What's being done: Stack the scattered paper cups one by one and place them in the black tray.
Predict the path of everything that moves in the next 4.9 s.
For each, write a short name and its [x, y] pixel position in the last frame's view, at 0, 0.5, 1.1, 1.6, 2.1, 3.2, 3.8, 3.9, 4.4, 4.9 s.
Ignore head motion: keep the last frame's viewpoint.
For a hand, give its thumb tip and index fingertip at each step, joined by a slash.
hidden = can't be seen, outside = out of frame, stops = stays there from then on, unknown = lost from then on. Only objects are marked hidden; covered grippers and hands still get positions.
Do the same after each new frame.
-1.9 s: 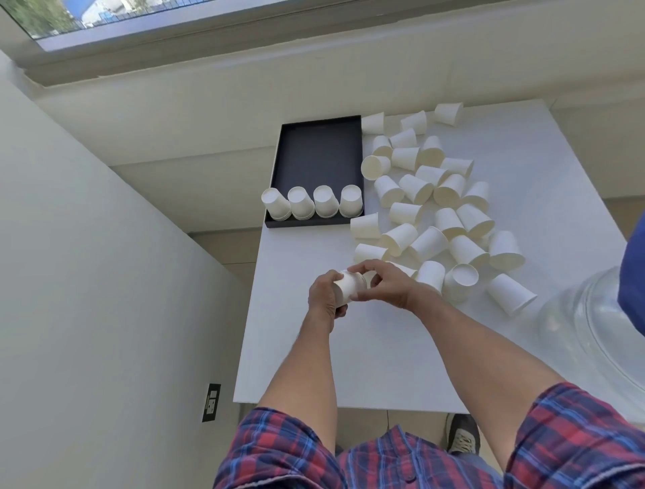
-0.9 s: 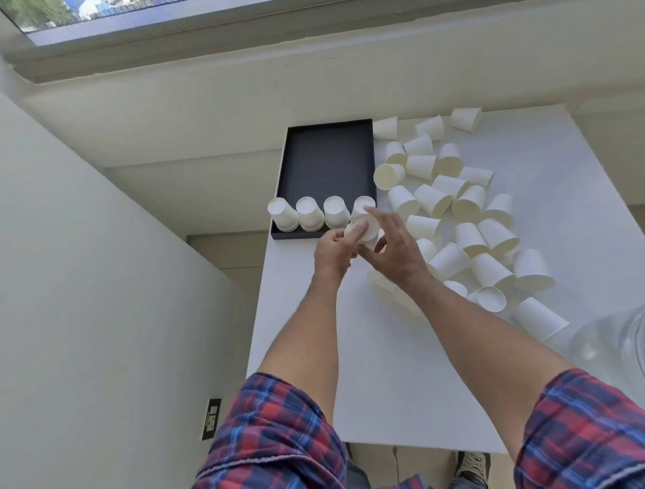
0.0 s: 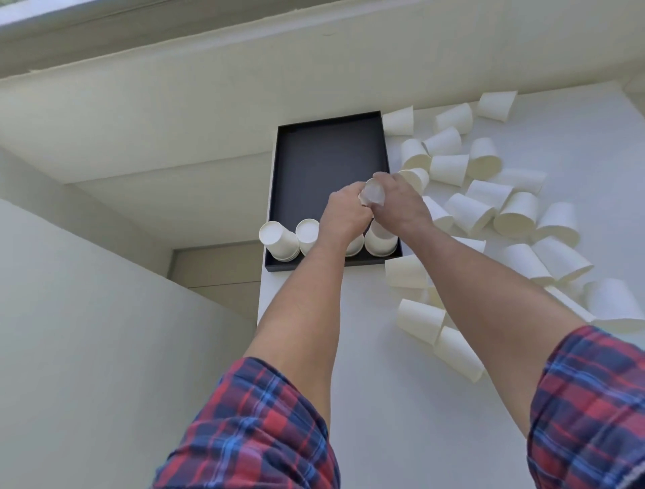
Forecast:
white paper cup: [420, 321] [420, 321] [420, 321] [424, 340] [418, 363] [431, 433] [407, 411] [411, 412] [408, 416] [411, 417]
white paper cup: [460, 353] [460, 353] [456, 357] [452, 360] [447, 360] [435, 402] [413, 386] [416, 387] [415, 391] [426, 394]
white paper cup: [512, 350] [512, 350] [512, 350] [512, 350] [512, 350] [512, 350] [506, 347] [504, 346] [468, 360] [445, 369]
left hand: [358, 208]/[373, 191] [360, 200]/[366, 191] [407, 317]/[399, 279] [425, 366]/[415, 322] [413, 387]/[404, 353] [463, 431]/[440, 396] [425, 404]/[406, 382] [429, 404]/[409, 382] [427, 407]/[416, 380] [427, 396]/[427, 380]
right hand: [371, 202]/[376, 176] [379, 198]/[384, 174] [441, 301]/[438, 293] [464, 366]/[470, 357] [474, 380]/[458, 357] [450, 390]/[436, 346] [512, 392]/[505, 347] [514, 389]/[500, 349] [491, 356]/[481, 353] [455, 364]/[449, 359]

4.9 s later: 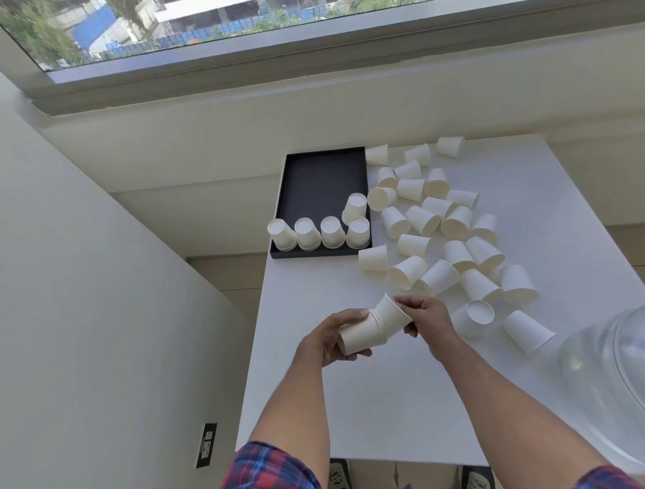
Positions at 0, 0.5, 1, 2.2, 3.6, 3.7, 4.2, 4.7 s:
white paper cup: [361, 334] [370, 318] [351, 281] [323, 203] [328, 207] stops
white paper cup: [375, 327] [382, 313] hidden hidden hidden hidden hidden hidden
white paper cup: [373, 258] [373, 258] [373, 258] [373, 258] [373, 258] [373, 258] [373, 266] [360, 299]
white paper cup: [408, 271] [408, 271] [408, 271] [408, 271] [408, 271] [408, 271] [406, 272] [394, 279]
left hand: [371, 317]/[376, 319] [375, 301]/[384, 303] [342, 266]/[336, 278] [327, 240]/[332, 234] [379, 292]/[381, 255] [377, 292]/[384, 252] [374, 283]/[383, 267] [371, 305]/[358, 282]
right hand: [393, 304]/[390, 302] [388, 318]/[377, 309] [361, 286]/[363, 275] [329, 204]/[326, 189] [411, 300]/[408, 274] [415, 305]/[411, 276] [411, 300]/[387, 273] [403, 291]/[402, 272]

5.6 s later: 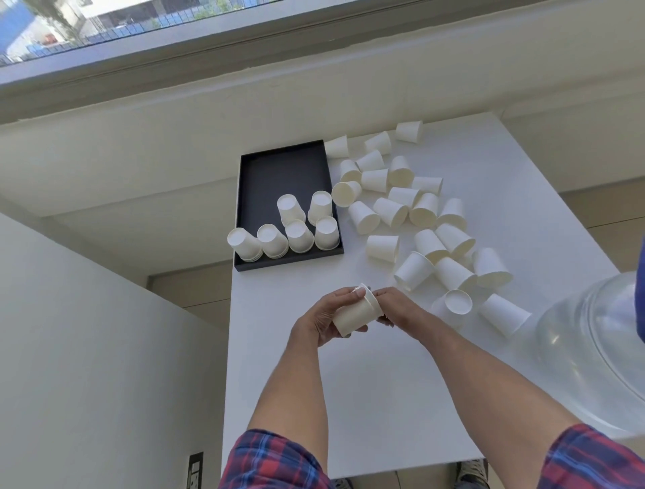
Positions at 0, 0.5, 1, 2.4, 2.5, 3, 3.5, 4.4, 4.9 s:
white paper cup: [355, 313] [338, 317] [327, 311] [313, 274] [310, 263] [280, 211] [260, 204] [267, 218] [267, 218]
white paper cup: [369, 303] [345, 304] [334, 297] hidden hidden hidden hidden hidden hidden
white paper cup: [383, 248] [382, 250] [383, 249] [318, 257] [311, 245] hidden hidden hidden hidden
left hand: [368, 292]/[369, 297] [349, 295]/[343, 300] [332, 289]/[331, 291] [314, 251]/[311, 257] [307, 237]/[305, 248] [255, 205]/[262, 213] [247, 214]/[254, 212] [286, 228]/[289, 229] [366, 298]/[353, 266]
right hand: [371, 306]/[367, 317] [389, 266]/[384, 253] [385, 259]/[382, 262] [324, 262]/[313, 249] [316, 253]/[310, 236] [275, 224]/[285, 205] [260, 209]/[256, 193] [314, 233]/[313, 239] [388, 268]/[398, 244]

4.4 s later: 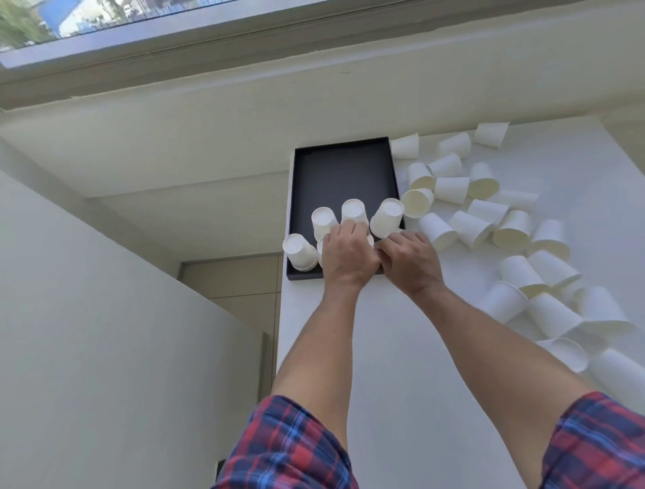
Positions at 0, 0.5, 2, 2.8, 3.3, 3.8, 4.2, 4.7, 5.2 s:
white paper cup: [502, 302] hidden [439, 364] [435, 343] [445, 359] [450, 361] [441, 372] [436, 366] [394, 307]
white paper cup: [560, 355] [560, 355] [521, 367] [459, 331] [466, 349] [470, 354] [464, 369] hidden hidden
white paper cup: [620, 376] [620, 376] [620, 376] [620, 376] [620, 376] [571, 376] [485, 369] [463, 366] hidden
left hand: [361, 243]/[362, 244] [450, 336]/[433, 293] [475, 400]/[437, 345] [467, 356]/[455, 330] [484, 368]/[453, 343] [488, 371]/[462, 344] [473, 377]/[462, 355] [453, 352]/[450, 359] [392, 293]/[384, 297]
right hand: [390, 251]/[389, 258] [477, 301]/[489, 272] [543, 372]/[536, 358] [483, 325]/[460, 336] [557, 359]/[592, 335] [574, 406]/[591, 386] [495, 403]/[473, 362] [461, 350]/[430, 320] [393, 340]/[385, 294]

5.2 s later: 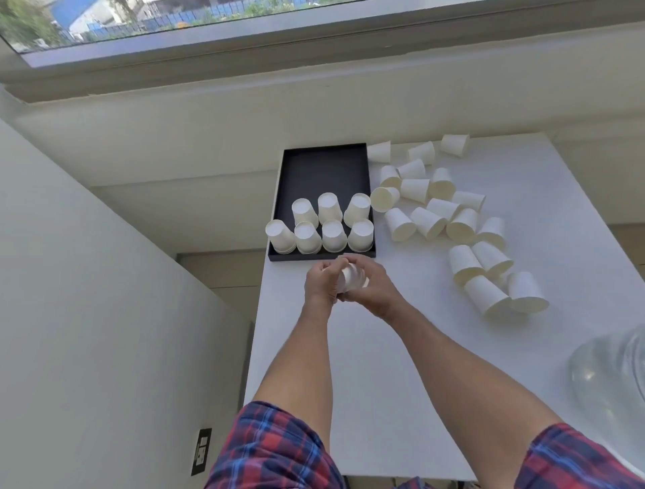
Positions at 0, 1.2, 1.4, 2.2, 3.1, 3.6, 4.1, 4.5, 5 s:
white paper cup: [350, 277] [277, 202] [281, 207] stops
white paper cup: [465, 263] [465, 263] [465, 263] [465, 263] [429, 286] [420, 309] [392, 318] [388, 313] [388, 307]
white paper cup: [486, 295] [486, 295] [486, 295] [486, 295] [486, 295] [471, 302] [456, 309] [445, 310] [416, 313]
left hand: [346, 263]/[342, 269] [268, 198]/[270, 193] [276, 207]/[276, 196] [354, 231]/[358, 229] [425, 305]/[424, 265] [427, 321]/[408, 304] [394, 336]/[380, 320] [389, 328]/[380, 306] [391, 297]/[387, 303]
right hand: [341, 297]/[340, 264] [274, 207]/[277, 193] [281, 212]/[281, 196] [381, 234]/[376, 230] [429, 295]/[429, 270] [424, 304]/[425, 285] [448, 317]/[467, 305] [446, 327]/[451, 300] [417, 310]/[401, 288]

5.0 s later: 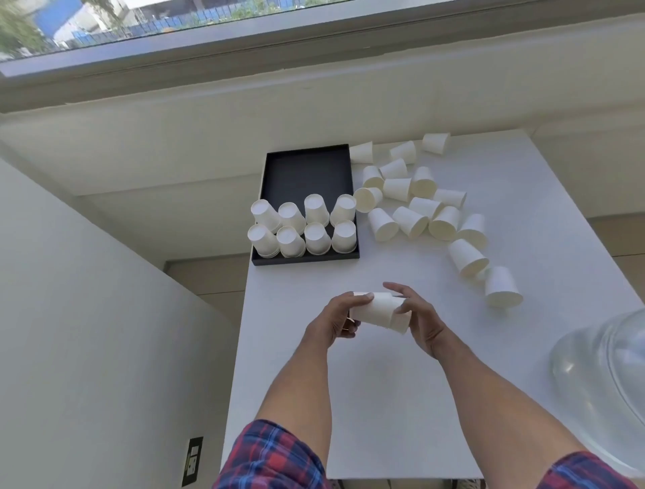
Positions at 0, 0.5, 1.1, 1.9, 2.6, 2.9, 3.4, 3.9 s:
white paper cup: [371, 309] [369, 298] [345, 225] [333, 181] [335, 187] stops
white paper cup: [398, 314] [389, 300] hidden hidden hidden hidden hidden hidden
white paper cup: [368, 199] [368, 199] [368, 199] hidden hidden [366, 198] [378, 201] [379, 249]
left hand: [372, 298]/[369, 304] [356, 278]/[376, 292] [343, 213]/[348, 226] [321, 195]/[329, 180] [327, 198]/[332, 193] [341, 199]/[348, 188] [360, 222]/[357, 190] [382, 260]/[371, 240]
right hand: [398, 310]/[383, 288] [382, 275]/[364, 272] [342, 232]/[349, 215] [336, 183]/[338, 163] [357, 182]/[354, 178] [374, 204]/[368, 199] [390, 202]/[383, 198] [399, 239]/[394, 241]

